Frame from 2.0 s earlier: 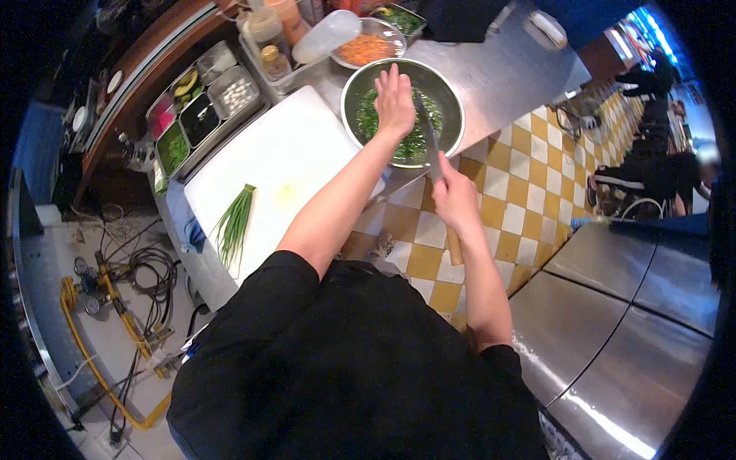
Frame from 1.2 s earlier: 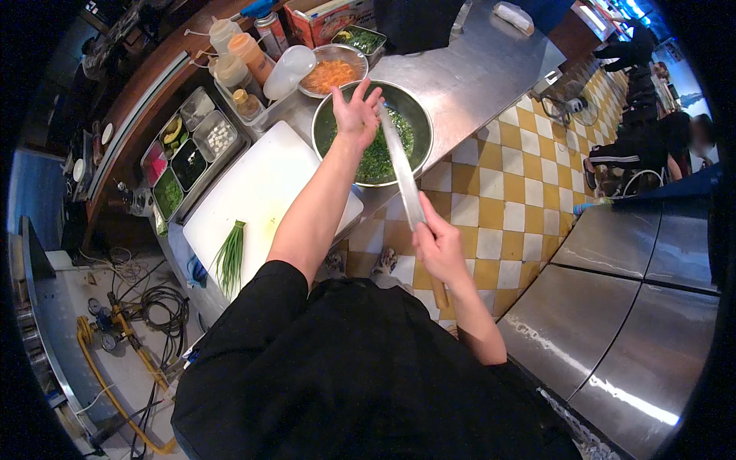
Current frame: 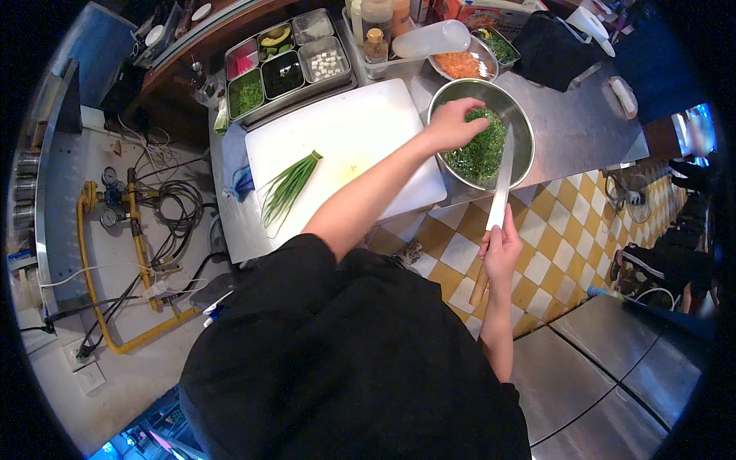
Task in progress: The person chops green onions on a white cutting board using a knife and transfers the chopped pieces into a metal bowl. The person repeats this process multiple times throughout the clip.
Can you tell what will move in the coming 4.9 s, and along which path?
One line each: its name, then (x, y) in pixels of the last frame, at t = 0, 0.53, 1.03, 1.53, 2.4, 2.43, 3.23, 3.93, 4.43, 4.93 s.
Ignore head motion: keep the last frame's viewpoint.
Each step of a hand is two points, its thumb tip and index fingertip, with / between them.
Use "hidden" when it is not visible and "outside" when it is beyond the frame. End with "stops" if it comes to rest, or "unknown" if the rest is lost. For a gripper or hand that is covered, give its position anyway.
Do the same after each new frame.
long knife with wooden handle: (498, 207) (395, 176) (373, 162) (378, 179) stops
bunch of green onions: (290, 184) (286, 179) (284, 164) (276, 181) (298, 174) (302, 173) (293, 169) (286, 164) (295, 173) (309, 170)
left hand: (483, 122)/(477, 105) (308, 174)/(299, 162) (322, 156)/(327, 149) (335, 179)/(338, 184) (324, 173)/(327, 181) (325, 172)/(326, 181) (333, 171)/(335, 138) (364, 157)/(346, 149) (345, 166)/(335, 162) (345, 174)/(335, 164)
right hand: (495, 227)/(507, 203) (412, 210)/(406, 186) (398, 188)/(385, 161) (337, 169)/(330, 158) (341, 173)/(333, 161) (342, 174)/(334, 162) (345, 162)/(340, 149) (360, 142)/(363, 138) (363, 151)/(365, 144) (352, 159)/(355, 154)

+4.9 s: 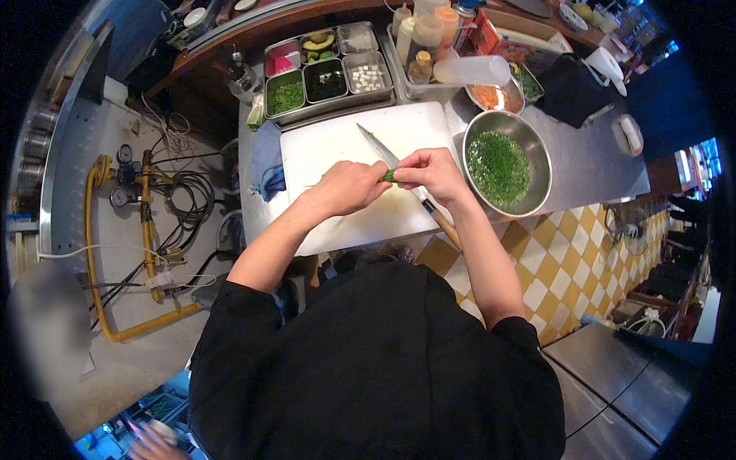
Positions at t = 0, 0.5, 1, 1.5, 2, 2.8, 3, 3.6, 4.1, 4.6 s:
long knife with wooden handle: (416, 193) (416, 193) (414, 190) (420, 212) (414, 218) (400, 236) (394, 244) (389, 249) (388, 239) (390, 246)
bunch of green onions: (362, 178) (355, 190) (351, 192) (356, 195) (355, 186) (367, 193) stops
left hand: (387, 187)/(377, 176) (369, 194)/(360, 187) (364, 198)/(366, 183) (368, 202)/(366, 198) (364, 195)/(366, 186) (369, 202)/(377, 199) stops
right hand: (395, 174)/(397, 169) (386, 176)/(385, 174) (430, 215)/(432, 197) (425, 235)/(428, 215) (418, 253)/(423, 237) (400, 281)/(407, 243) (399, 294)/(399, 258) (399, 297)/(396, 263) (396, 288)/(393, 253) (397, 297)/(396, 261)

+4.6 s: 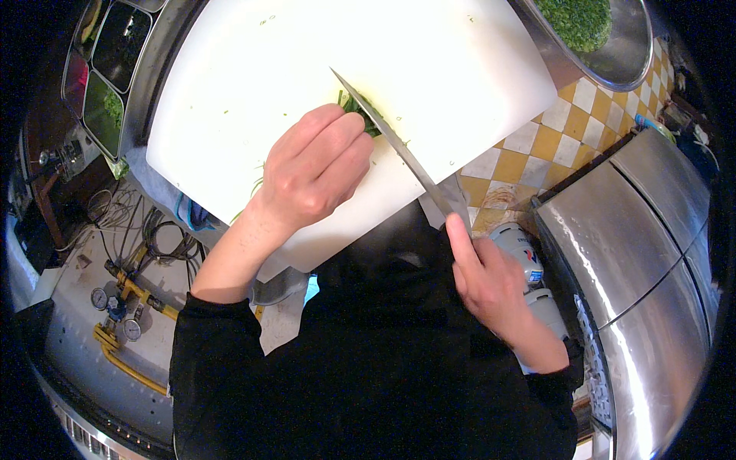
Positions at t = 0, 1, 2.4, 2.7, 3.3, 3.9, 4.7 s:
long knife with wooden handle: (420, 172) (415, 180) (416, 177) (424, 180) (427, 182) (430, 186) (418, 166)
right hand: (465, 258)/(444, 218) (462, 266)/(444, 230) (461, 260)/(443, 226) (465, 261)/(451, 226) (467, 267)/(454, 233) (469, 268)/(455, 234) (463, 252)/(448, 213)

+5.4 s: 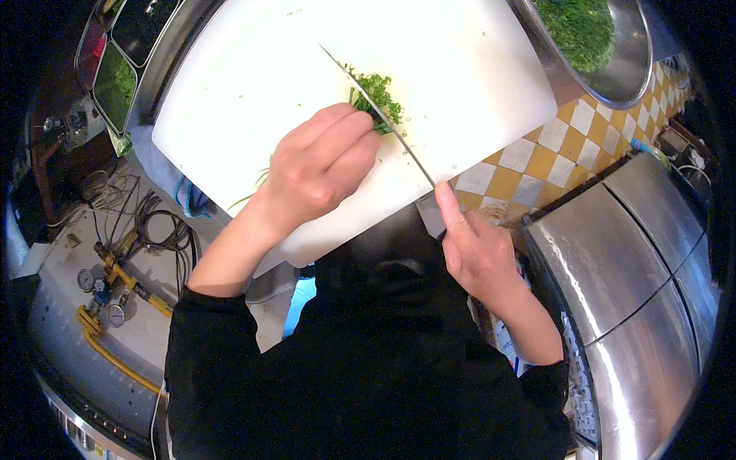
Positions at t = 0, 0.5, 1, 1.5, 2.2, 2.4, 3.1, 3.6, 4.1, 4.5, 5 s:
long knife with wooden handle: (407, 148) (426, 192) (425, 180) (425, 169) (426, 188) (427, 185) (428, 183) (422, 178) (406, 143) (424, 172) (427, 178)
bunch of green onions: (348, 123) (345, 127) (350, 125) (345, 141) (343, 127) (345, 127) stops
left hand: (363, 150)/(367, 138) (362, 149)/(364, 145) (364, 141)/(370, 141) (353, 144)/(350, 140) (358, 144)/(366, 138) stops
right hand: (450, 238)/(438, 191) (472, 278)/(459, 241) (462, 263)/(450, 225) (462, 257)/(453, 211) (476, 276)/(462, 237) (471, 269)/(456, 235) (469, 265)/(457, 229) (465, 262)/(452, 223) (453, 232)/(438, 186) (464, 253)/(452, 214) (464, 261)/(454, 222)

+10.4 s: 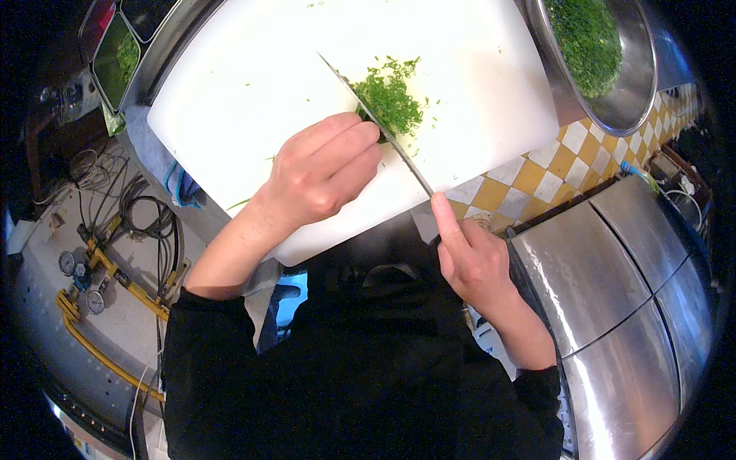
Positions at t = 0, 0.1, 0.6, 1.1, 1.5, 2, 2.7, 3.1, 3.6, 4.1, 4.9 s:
long knife with wooden handle: (405, 158) (411, 161) (425, 184) (430, 202) (405, 160) (428, 200) (429, 206) (427, 205) (419, 186) (427, 203) (416, 186)
right hand: (447, 247)/(437, 204) (447, 254)/(439, 211) (457, 265)/(449, 227) (459, 281)/(453, 245) (448, 248)/(436, 207) (458, 281)/(453, 245) (460, 285)/(454, 251) (460, 283)/(452, 251) (455, 263)/(443, 228) (456, 283)/(451, 249) (450, 271)/(445, 232)

